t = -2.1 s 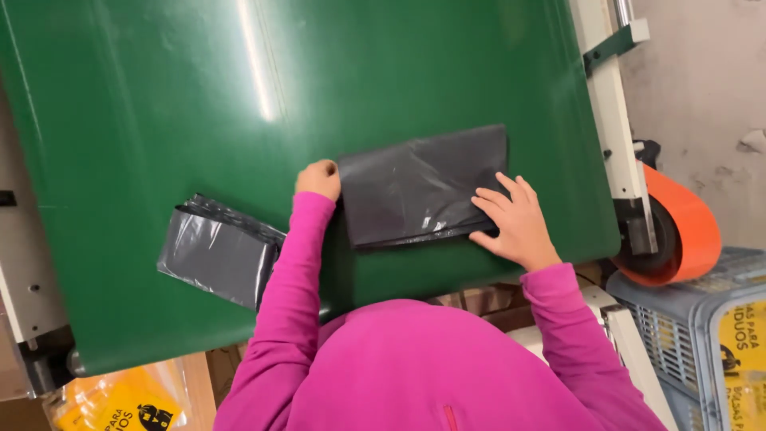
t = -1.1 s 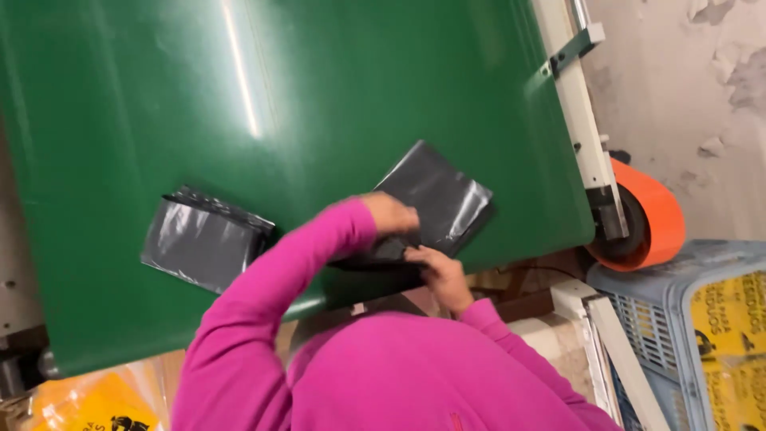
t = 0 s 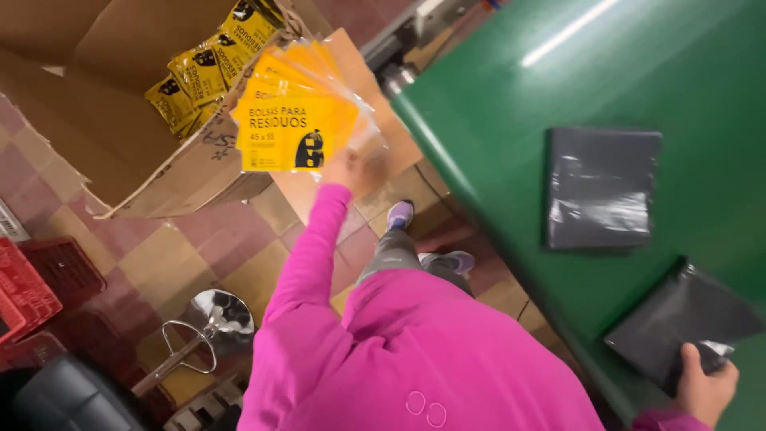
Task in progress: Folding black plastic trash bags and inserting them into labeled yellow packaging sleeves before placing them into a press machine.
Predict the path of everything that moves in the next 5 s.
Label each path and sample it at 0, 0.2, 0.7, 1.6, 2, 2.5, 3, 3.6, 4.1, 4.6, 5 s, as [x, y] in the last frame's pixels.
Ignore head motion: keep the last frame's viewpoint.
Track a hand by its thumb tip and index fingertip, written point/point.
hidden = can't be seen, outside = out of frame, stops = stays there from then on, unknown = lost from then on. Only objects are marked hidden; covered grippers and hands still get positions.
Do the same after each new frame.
stack of black trash bags: [682, 328] [677, 324] [652, 336] [667, 408] [672, 412] [671, 402] [652, 373] [610, 378] hidden hidden hidden
stack of black trash bags: [602, 188] [602, 188] [602, 188] [602, 188] [602, 188] [602, 188] [602, 188] [602, 188] [603, 188] [605, 192] [609, 224]
yellow printed packaging sleeve: [299, 134] [289, 134] [416, 117] [700, 303] [706, 268] [712, 277] [751, 292] [654, 334] [720, 340] stops
left hand: [365, 164]/[358, 163] [334, 141]/[319, 136] [443, 165]/[445, 164] [672, 337]/[676, 317] [664, 332]/[669, 320] [689, 343]/[703, 334] [688, 352]/[699, 343] [586, 334]/[591, 330] [641, 168]/[659, 131] [492, 154]/[484, 145] [332, 130]/[321, 125]
right hand: [690, 350]/[709, 353] [677, 343]/[693, 350] [665, 364]/[673, 365] outside/[689, 422] outside/[701, 424] [683, 427]/[692, 412] [687, 373]/[692, 370] [653, 406]/[643, 408] [741, 397]/[745, 402] [615, 200]/[635, 188] [612, 235]/[625, 226]

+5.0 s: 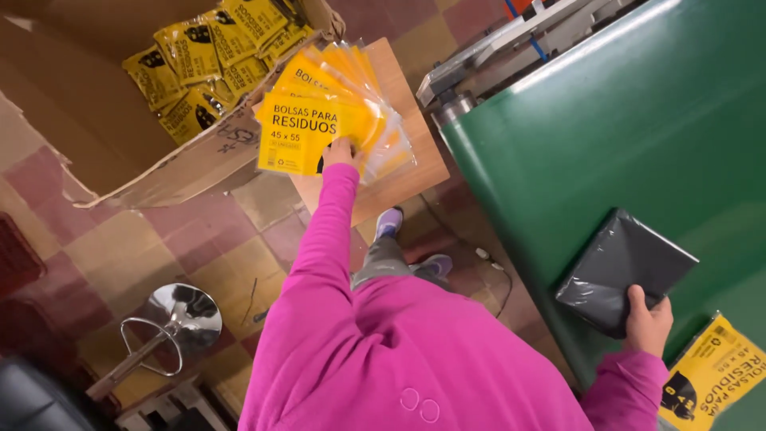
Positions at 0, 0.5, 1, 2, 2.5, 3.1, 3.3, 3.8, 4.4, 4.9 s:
stack of black trash bags: [625, 273] [610, 299] [592, 361] [596, 333] [553, 301] [547, 301] [568, 317] hidden hidden hidden
yellow printed packaging sleeve: [317, 135] [329, 143] [684, 243] [686, 241] [730, 264] [632, 267] [647, 298] [743, 387] [704, 376] [733, 397]
left hand: [363, 153]/[352, 147] [338, 132]/[339, 136] [638, 294]/[648, 282] [656, 297]/[664, 289] [676, 318]/[695, 318] [571, 275]/[575, 270] [596, 286]/[605, 281] [692, 389]/[704, 387] [708, 424]/[754, 402] [714, 413]/[750, 397]
right hand: [636, 287]/[645, 280] [637, 316]/[642, 310] [651, 398]/[661, 381] [651, 374]/[654, 366] [625, 318]/[635, 317] [630, 346]/[622, 346] [668, 371]/[655, 374] outside outside outside

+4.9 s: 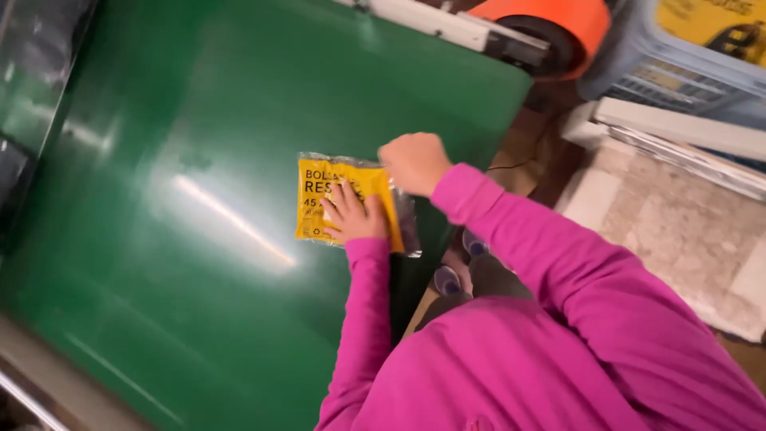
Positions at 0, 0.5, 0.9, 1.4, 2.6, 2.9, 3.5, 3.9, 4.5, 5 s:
yellow printed packaging sleeve: hidden hidden hidden [620, 220] [637, 196] stops
yellow printed packaging sleeve: [349, 201] [461, 246] [615, 246] [697, 254] [735, 246] outside [762, 237] stops
heat sealer press arm with black handle: [682, 134] [682, 134] [682, 134] [682, 134] [682, 134] [682, 134] [763, 154] [737, 153] [735, 154] [746, 157]
left hand: [375, 196]/[342, 180] [500, 255]/[507, 225] [628, 217]/[627, 209] [641, 164]/[624, 169] [719, 207]/[712, 159] [719, 210]/[713, 162] [755, 224]/[730, 174] [748, 218]/[723, 173] [700, 190]/[680, 154] [697, 207]/[662, 164]
right hand: [395, 168]/[396, 166] [554, 281]/[541, 259] [729, 258]/[718, 250] outside [741, 220]/outside outside outside outside stops

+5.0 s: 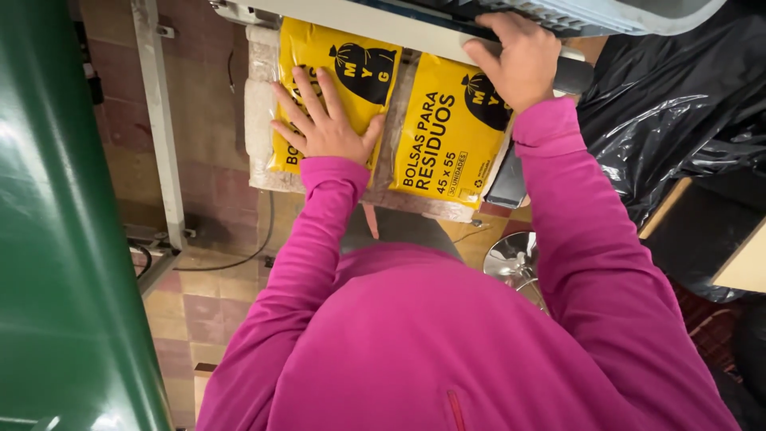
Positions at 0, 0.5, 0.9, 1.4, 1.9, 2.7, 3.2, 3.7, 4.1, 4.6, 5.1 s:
yellow printed packaging sleeve: [335, 102] [334, 100] [335, 101] [335, 102] [335, 101] [336, 98] [368, 112] [348, 94] [323, 84] hidden hidden
yellow printed packaging sleeve: [452, 129] [452, 129] [452, 129] [452, 129] [452, 129] [461, 126] [463, 116] [387, 138] [352, 157] outside hidden
heat sealer press arm with black handle: [409, 34] [406, 29] [405, 30] [404, 31] [403, 31] [426, 25] stops
left hand: [380, 112]/[317, 69] [379, 115]/[314, 73] [380, 115]/[314, 73] [379, 114]/[314, 74] [380, 113]/[315, 72] [321, 99]/[265, 66] [340, 93]/[333, 89] [352, 127]/[326, 92] [292, 171]/[247, 127] [197, 287]/[171, 280] [134, 420]/[112, 428]
right hand: [471, 43]/[482, 22] [472, 42]/[480, 22] [472, 41]/[480, 24] [471, 43]/[479, 29] [473, 41]/[479, 28] [475, 141]/[505, 126] [474, 133]/[498, 126] [406, 144]/[418, 132] [382, 165]/[387, 124] outside [79, 419]/[55, 426]

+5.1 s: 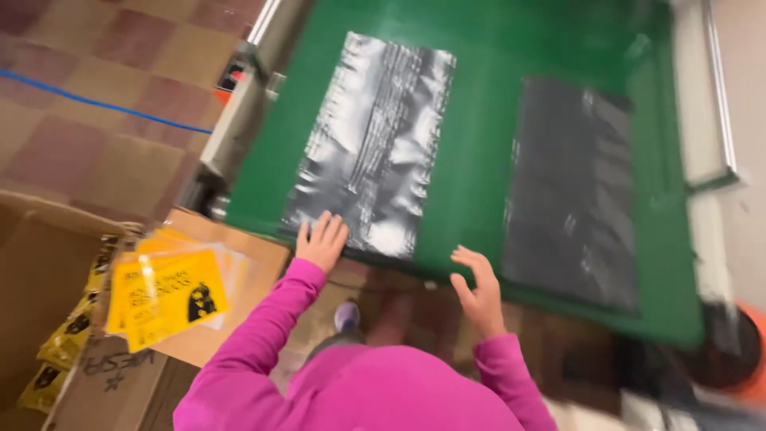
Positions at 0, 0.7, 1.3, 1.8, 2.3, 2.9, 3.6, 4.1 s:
stack of black trash bags: [373, 146] [397, 139] [397, 146] [402, 145] [375, 171] [370, 179] [405, 206] [383, 194]
left hand: [338, 239]/[342, 224] [341, 150]/[340, 144] [340, 141]/[334, 130] [344, 133]/[341, 125] [329, 135]/[327, 131] [363, 177]/[363, 141] [374, 171]/[374, 190] [407, 178]/[401, 149]
right hand: [457, 275]/[459, 260] [478, 202]/[445, 201] [444, 156]/[452, 153] [434, 101]/[442, 90] [420, 164]/[413, 148] [369, 157]/[393, 130] [399, 226]/[397, 220] [586, 270]/[605, 269]

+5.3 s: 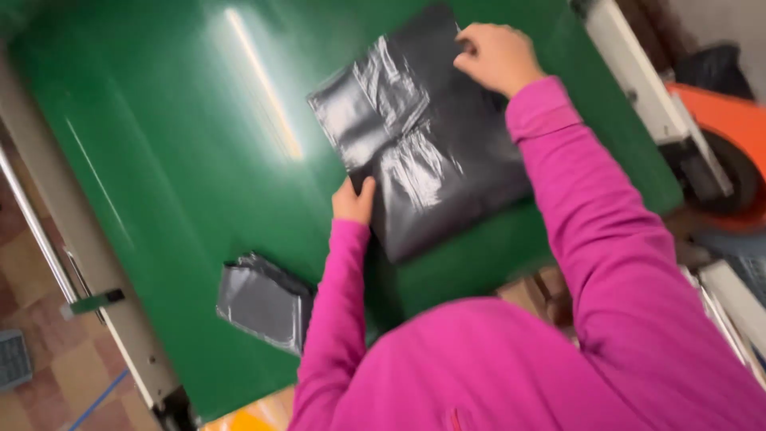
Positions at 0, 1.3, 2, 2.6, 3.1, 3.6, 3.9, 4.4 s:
stack of black trash bags: [421, 138] [452, 209] [451, 267] [435, 254] [309, 397] [381, 295] [390, 287] [360, 378]
yellow printed packaging sleeve: outside outside outside outside outside outside outside [169, 406]
left hand: [371, 184]/[364, 179] [437, 204]/[420, 166] [454, 285]/[445, 280] [421, 199]/[400, 204] [358, 327]/[342, 317] outside [268, 430]/[269, 430] [246, 384]/[245, 382]
right hand: [459, 65]/[464, 48] [414, 203]/[412, 169] [464, 289]/[449, 271] [501, 223]/[504, 212] [422, 223]/[426, 211] [442, 227]/[452, 215] [452, 222]/[461, 212] [468, 275]/[465, 260]

